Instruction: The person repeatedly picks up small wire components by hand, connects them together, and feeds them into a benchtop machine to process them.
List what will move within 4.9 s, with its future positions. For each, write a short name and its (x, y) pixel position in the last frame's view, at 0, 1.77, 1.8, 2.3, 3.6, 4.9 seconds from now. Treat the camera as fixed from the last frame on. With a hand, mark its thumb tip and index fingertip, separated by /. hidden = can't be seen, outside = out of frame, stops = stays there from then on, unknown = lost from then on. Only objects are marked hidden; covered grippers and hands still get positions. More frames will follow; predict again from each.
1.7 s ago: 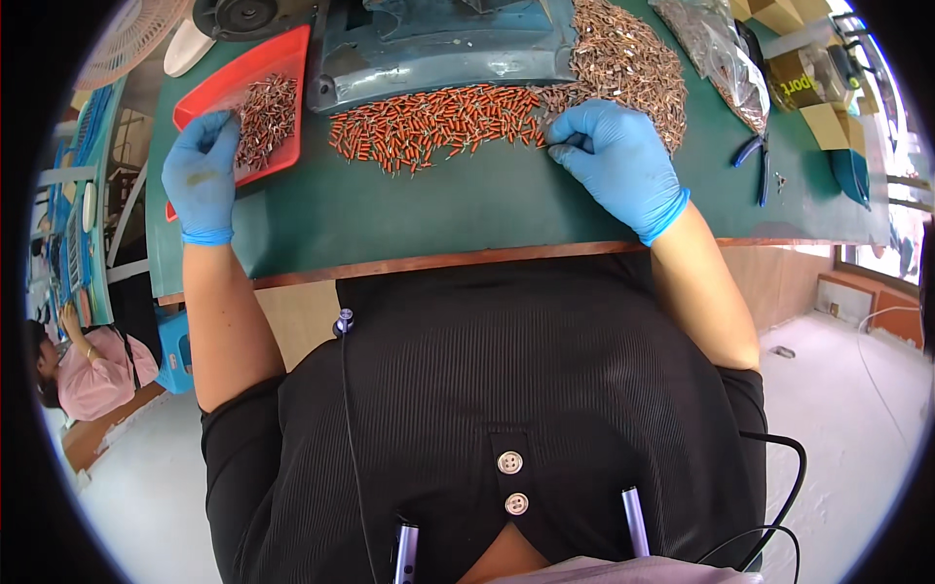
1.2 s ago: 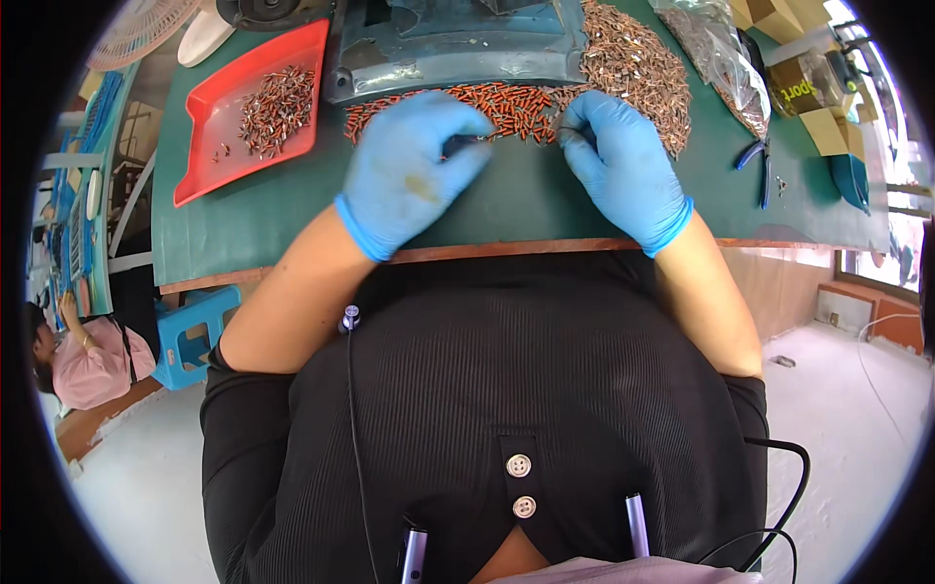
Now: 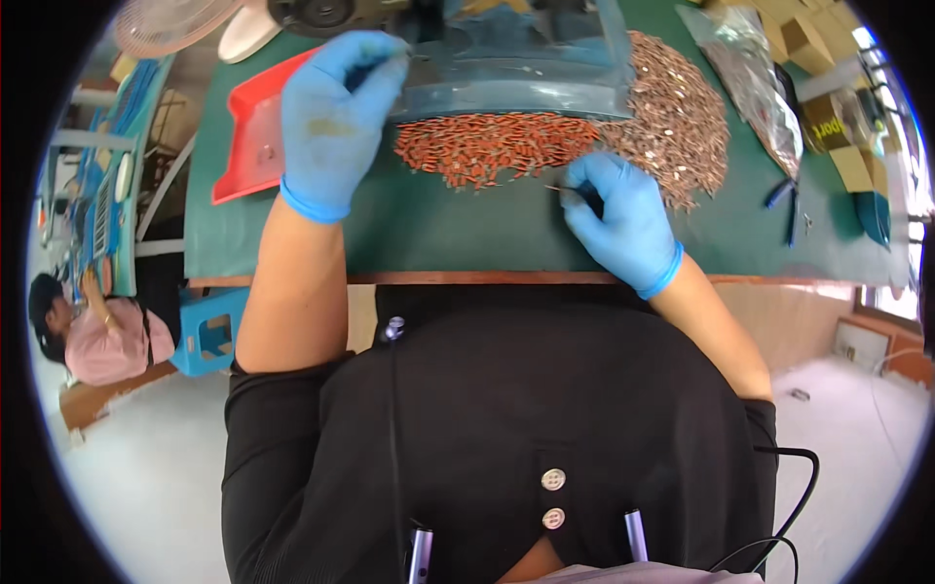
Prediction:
thin wire lead with metal tip: (560, 188) (571, 78) (570, 73) (566, 46) outside outside
small red wired component: hidden (573, 90) (571, 86) (575, 70) outside outside
left hand: (406, 68)/(407, 52) (561, 104)/(565, 88) (556, 96)/(561, 79) (567, 79)/(566, 63) outside outside
right hand: (574, 190)/(578, 183) (581, 103)/(590, 92) (579, 97)/(588, 86) (580, 61)/(583, 49) outside outside

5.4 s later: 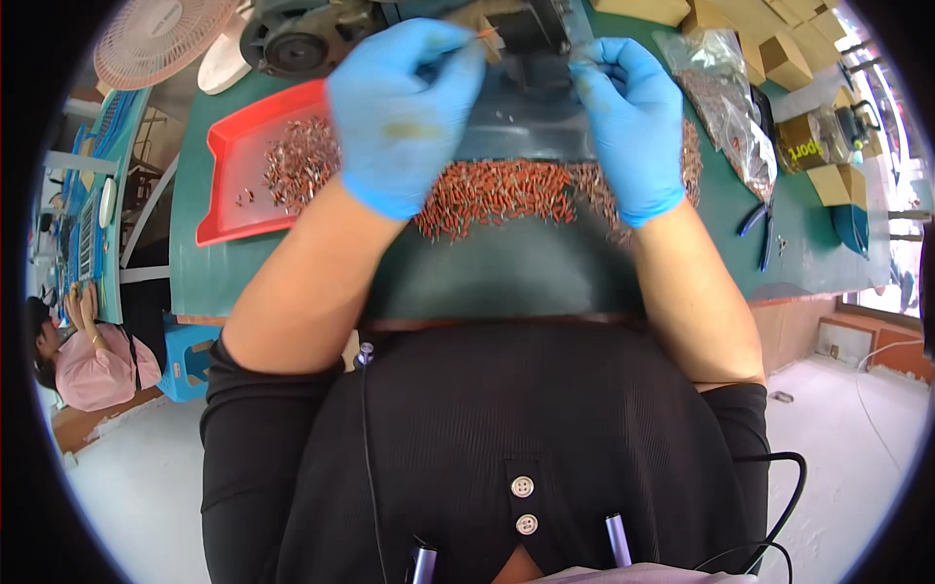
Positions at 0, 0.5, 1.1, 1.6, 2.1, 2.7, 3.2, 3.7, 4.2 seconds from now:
thin wire lead with metal tip: hidden hidden hidden (586, 189) (529, 202) (522, 212) (552, 224) (575, 225) (549, 224)
left hand: (480, 52)/(463, 46) (356, 183)/(353, 168) (521, 238)/(532, 222) (516, 225)/(525, 209) (508, 223)/(511, 195) (506, 223)/(506, 209) (512, 236)/(515, 228) (521, 229)/(524, 224) (540, 248)/(543, 240)
right hand: (570, 67)/(571, 53) (586, 216)/(586, 205) (590, 200)/(588, 189) (593, 194)/(590, 182) (540, 205)/(533, 192) (528, 221)/(525, 207) (566, 230)/(568, 228) (587, 230)/(589, 232) (555, 235)/(559, 229)

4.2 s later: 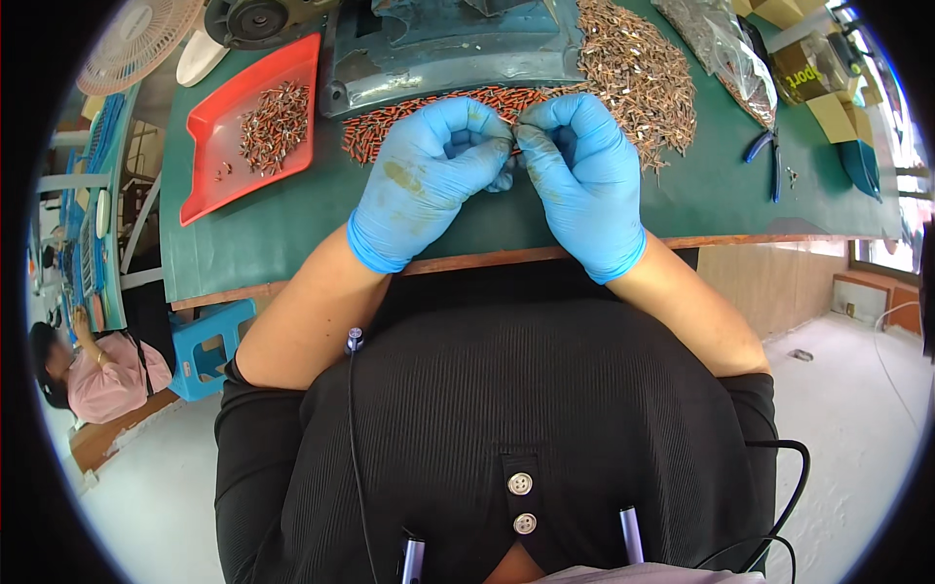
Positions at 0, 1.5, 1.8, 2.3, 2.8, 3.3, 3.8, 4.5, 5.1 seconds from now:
thin wire lead with metal tip: (516, 124) outside outside outside hidden hidden hidden hidden hidden
small red wired component: (507, 121) outside outside outside outside hidden hidden hidden hidden
thin wire lead with metal tip: hidden hidden hidden hidden hidden hidden (537, 117) (513, 125) (534, 132)
left hand: (507, 148)/(511, 142) outside outside outside outside (296, 98)/(293, 87) (479, 161)/(478, 155) (497, 135)/(495, 119) (477, 156)/(481, 149)
right hand: (525, 136)/(528, 128) outside outside outside outside (549, 121)/(554, 111) (549, 123)/(549, 110) (522, 140)/(520, 129) (539, 145)/(541, 138)

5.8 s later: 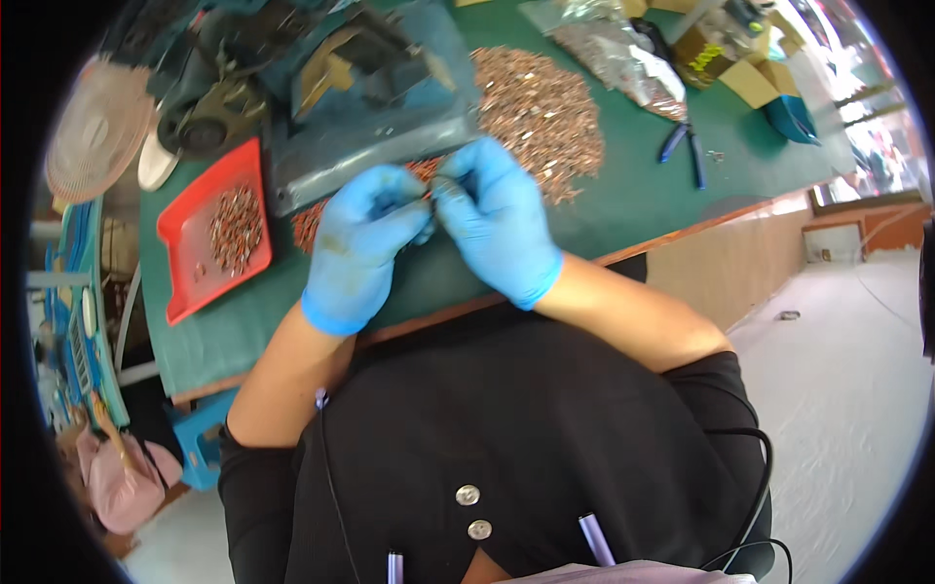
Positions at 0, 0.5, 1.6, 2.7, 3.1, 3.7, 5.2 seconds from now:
thin wire lead with metal tip: (434, 181) (363, 104) (296, 28) hidden hidden hidden hidden
small red wired component: (428, 193) (354, 122) (280, 37) (241, 163) hidden hidden hidden
thin wire lead with metal tip: hidden hidden hidden hidden hidden (422, 231) (396, 252)
left hand: (421, 206)/(423, 195) (347, 132)/(345, 126) (280, 52)/(272, 50) (242, 177)/(237, 175) (274, 263)/(269, 250) (360, 281)/(383, 253) (349, 251)/(348, 246)
right hand: (432, 189)/(442, 184) (379, 117)/(391, 108) (297, 42)/(310, 40) (410, 136)/(410, 130) (436, 211)/(440, 206) (439, 216)/(437, 206) (410, 260)/(408, 257)

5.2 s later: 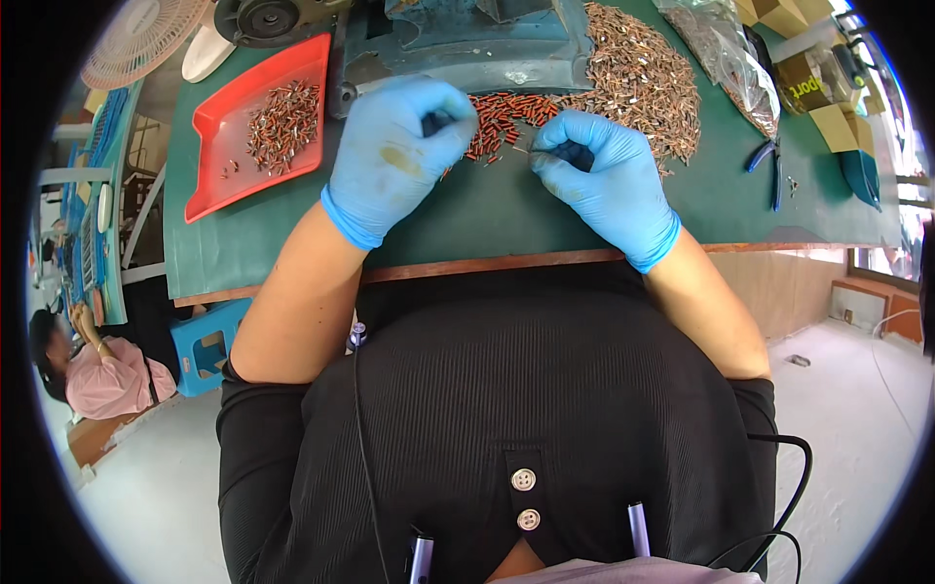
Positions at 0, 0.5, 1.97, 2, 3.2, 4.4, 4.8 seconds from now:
thin wire lead with metal tip: (522, 149) (537, 137) outside outside hidden hidden hidden
left hand: (468, 131)/(467, 124) (483, 155)/(487, 150) outside outside outside (484, 172)/(516, 147) (510, 171)/(521, 133)
right hand: (536, 163)/(536, 159) (547, 154)/(550, 144) outside outside outside (572, 131)/(561, 115) (583, 136)/(570, 125)

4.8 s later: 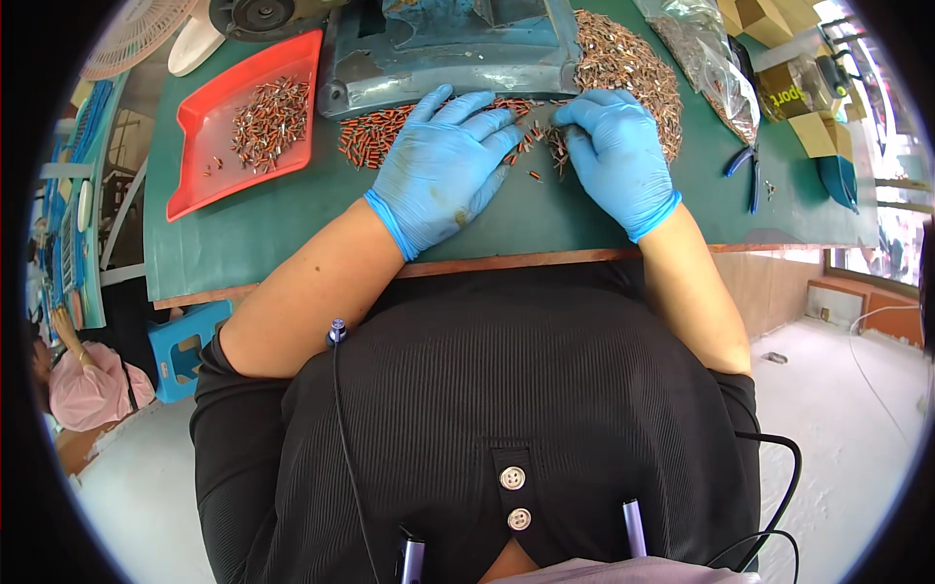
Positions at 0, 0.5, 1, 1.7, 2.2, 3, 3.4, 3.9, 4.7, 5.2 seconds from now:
thin wire lead with metal tip: hidden (573, 187) (560, 195) (564, 207) (566, 192) (584, 196) (557, 165) (551, 30) outside outside
small red wired component: hidden hidden hidden hidden hidden (582, 169) (555, 149) (544, 51) outside outside
left hand: (501, 165)/(514, 127) (518, 188)/(538, 166) (527, 209)/(531, 197) (546, 221)/(547, 198) (525, 179)/(519, 169) (567, 165)/(575, 166) (530, 152)/(545, 159) (530, 59)/(528, 51) outside outside
right hand: (575, 132)/(563, 121) (583, 194)/(592, 182) (578, 198)/(587, 195) (572, 212)/(584, 210) (577, 201)/(579, 198) (597, 197)/(613, 193) (549, 185)/(571, 178) (557, 45)/(560, 38) outside outside

